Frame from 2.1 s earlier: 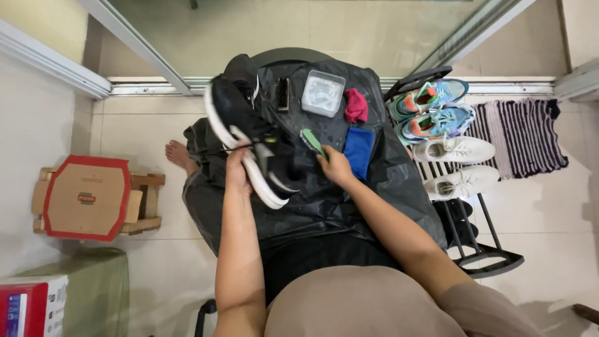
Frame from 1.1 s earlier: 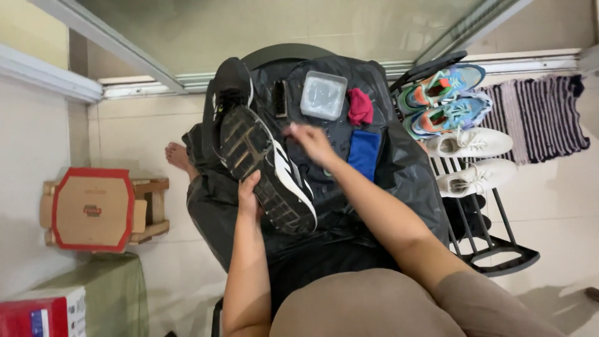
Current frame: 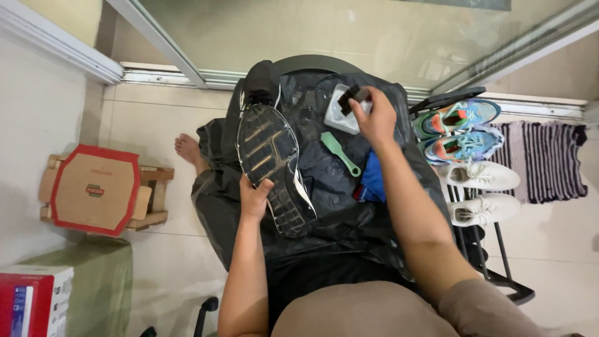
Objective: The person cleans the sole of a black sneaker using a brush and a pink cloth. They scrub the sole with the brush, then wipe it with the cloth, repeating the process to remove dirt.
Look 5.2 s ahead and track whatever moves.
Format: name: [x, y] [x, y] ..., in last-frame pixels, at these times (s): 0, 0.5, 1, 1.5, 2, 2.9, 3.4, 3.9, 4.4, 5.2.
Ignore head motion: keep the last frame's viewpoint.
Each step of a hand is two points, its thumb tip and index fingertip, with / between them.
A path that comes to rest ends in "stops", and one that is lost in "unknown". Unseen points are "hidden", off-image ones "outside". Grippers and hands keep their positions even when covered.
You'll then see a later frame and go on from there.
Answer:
black sneaker with white midsole: [276, 169] [280, 169] [281, 169] [289, 172] [305, 176] [313, 180] [315, 177] [318, 173] [316, 173] [322, 170]
black bristle block brush: [351, 99] [336, 99] [339, 95] [338, 112] [368, 105] [324, 159] [348, 146] [347, 156] [339, 163] [346, 130]
left hand: [273, 178]/[264, 159] [268, 172]/[265, 155] [271, 171]/[268, 154] [280, 176]/[274, 155] [307, 182]/[292, 158] [324, 192]/[311, 162] [326, 194]/[309, 160] [325, 189]/[310, 158] [327, 189]/[311, 155] [324, 193]/[311, 162]
right hand: [350, 102]/[364, 89] [337, 101]/[342, 94] [341, 104]/[347, 81] [337, 123]/[336, 101] [377, 95]/[377, 85] [308, 169]/[318, 144] [333, 159]/[344, 131] [335, 163]/[346, 141] [323, 173]/[335, 146] [329, 141]/[341, 119]

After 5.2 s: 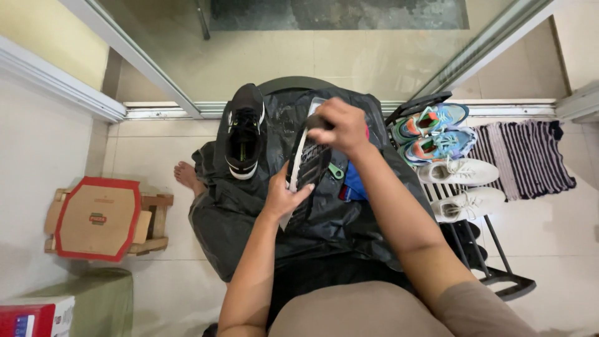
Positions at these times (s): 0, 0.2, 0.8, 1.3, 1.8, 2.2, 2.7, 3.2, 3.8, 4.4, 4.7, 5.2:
black sneaker with white midsole: [307, 167] [306, 167] [307, 167] [300, 169] [300, 168] [294, 171] [296, 167] [297, 167] [297, 164] [295, 164] stops
black bristle block brush: [319, 123] [327, 110] [327, 112] [317, 142] [318, 138] [301, 154] [320, 134] [302, 153] [311, 147] [316, 144] [316, 140] [300, 160]
left hand: [311, 187]/[297, 161] [310, 189]/[297, 165] [314, 189]/[298, 161] [307, 184]/[296, 161] [307, 186]/[294, 162] [308, 183]/[292, 159] [304, 180]/[288, 156] [310, 177]/[294, 153] [309, 178]/[294, 157] [305, 174]/[290, 154] [302, 175]/[286, 154] [307, 169]/[290, 149]
right hand: [306, 134]/[316, 116] [316, 118]/[325, 105] [315, 119]/[324, 107] [303, 157]/[312, 137] [304, 149]/[317, 134] [290, 173]/[300, 145] [309, 147]/[323, 123] [290, 169]/[303, 141] [299, 161]/[311, 135] [306, 158]/[319, 134] [306, 157]/[316, 128] [288, 180]/[297, 153]

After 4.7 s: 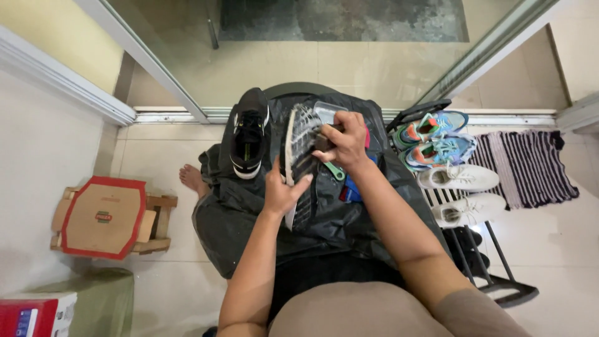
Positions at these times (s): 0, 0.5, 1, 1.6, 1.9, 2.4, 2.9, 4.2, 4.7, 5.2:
black sneaker with white midsole: [299, 164] [302, 161] [302, 162] [302, 160] [303, 157] [300, 157] [301, 157] [301, 154] stops
black bristle block brush: [322, 142] [306, 161] [328, 138] [318, 158] [309, 162] [318, 148] [311, 158] [308, 163] [324, 133] [306, 163]
left hand: [308, 176]/[293, 156] [313, 171]/[296, 152] [312, 176]/[292, 151] [314, 170]/[284, 136] [325, 182]/[290, 136] [311, 176]/[284, 134] [310, 176]/[284, 136] [311, 176]/[281, 135] [308, 172]/[276, 132] [310, 175]/[277, 129]
right hand: [313, 159]/[322, 131] [295, 180]/[304, 155] [320, 150]/[329, 125] [311, 180]/[315, 151] [299, 186]/[307, 157] [308, 163]/[320, 135] [302, 179]/[309, 151] [300, 186]/[305, 155] [317, 150]/[326, 121] [300, 187]/[302, 157]

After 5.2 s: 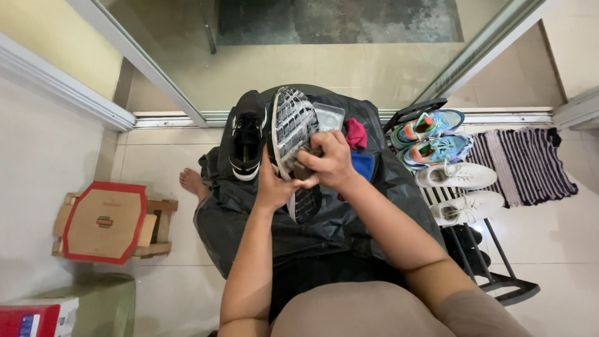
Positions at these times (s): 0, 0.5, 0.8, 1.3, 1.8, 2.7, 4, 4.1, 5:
black sneaker with white midsole: [296, 154] [293, 149] [293, 147] [294, 144] [283, 146] [302, 160] stops
black bristle block brush: [304, 165] [321, 121] [319, 126] [322, 117] [310, 140] [323, 122] [305, 157] [325, 134] [313, 155]
left hand: [308, 177]/[275, 132] [306, 175]/[279, 140] [307, 173]/[280, 144] [309, 170]/[286, 139] [302, 167]/[269, 138] [316, 177]/[294, 147] [309, 180]/[291, 146] [304, 181]/[287, 145] [309, 187]/[298, 148]
right hand: [299, 189]/[300, 158] [308, 126]/[324, 111] [309, 125]/[322, 120] [313, 115]/[326, 111] [300, 142]/[314, 140] [315, 123]/[327, 120] [299, 177]/[301, 144] [314, 154]/[322, 123] [308, 176]/[312, 141]

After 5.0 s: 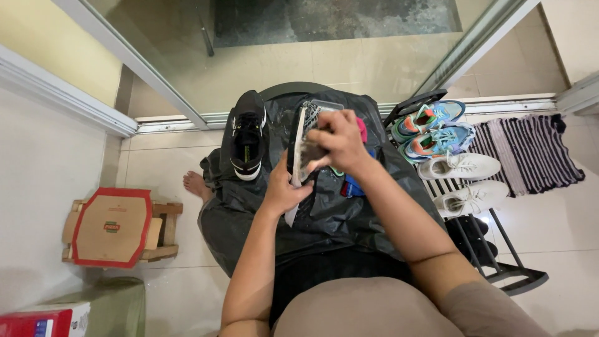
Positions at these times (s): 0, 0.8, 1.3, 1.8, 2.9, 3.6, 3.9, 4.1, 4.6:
black sneaker with white midsole: [301, 161] [311, 163] [309, 161] [302, 166] [293, 161] [279, 150] [288, 146] [279, 145] [275, 149]
black bristle block brush: [313, 152] [333, 109] [330, 109] [311, 138] [314, 137] [313, 144] [305, 144] [301, 152] [300, 154]
left hand: [310, 183]/[298, 145] [315, 186]/[307, 151] [312, 184]/[306, 149] [310, 185]/[302, 153] [302, 173]/[277, 140] [255, 136]/[249, 135] [282, 138]/[268, 132] [268, 139]/[255, 137] [267, 138]/[247, 140]
right hand: [308, 173]/[311, 138] [325, 126]/[335, 102] [317, 126]/[329, 105] [298, 153]/[307, 127] [299, 144]/[310, 128] [311, 134]/[305, 123] [294, 143]/[300, 120] [292, 155]/[297, 136] [290, 159]/[293, 141]

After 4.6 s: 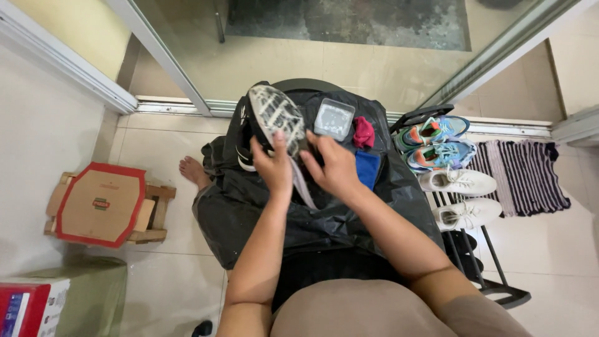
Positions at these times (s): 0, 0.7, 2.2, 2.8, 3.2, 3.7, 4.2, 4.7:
black sneaker with white midsole: [285, 143] [291, 145] [300, 156] [297, 142] [295, 144] [295, 141] [297, 148] [299, 152]
black bristle block brush: [312, 152] [306, 155] [326, 133] [310, 160] [324, 139] [307, 160] [317, 143] [313, 149]
left hand: [279, 132]/[258, 132] [280, 131]/[262, 131] [287, 135]/[285, 130] [288, 133]/[277, 125] [284, 139]/[270, 134] [285, 136]/[273, 132] stops
right hand: [301, 155]/[306, 137] [298, 161]/[298, 145] [322, 138]/[322, 121] [307, 166]/[308, 149] [321, 145]/[323, 127] [304, 167]/[304, 151] [315, 149]/[317, 133] [311, 153]/[313, 136]

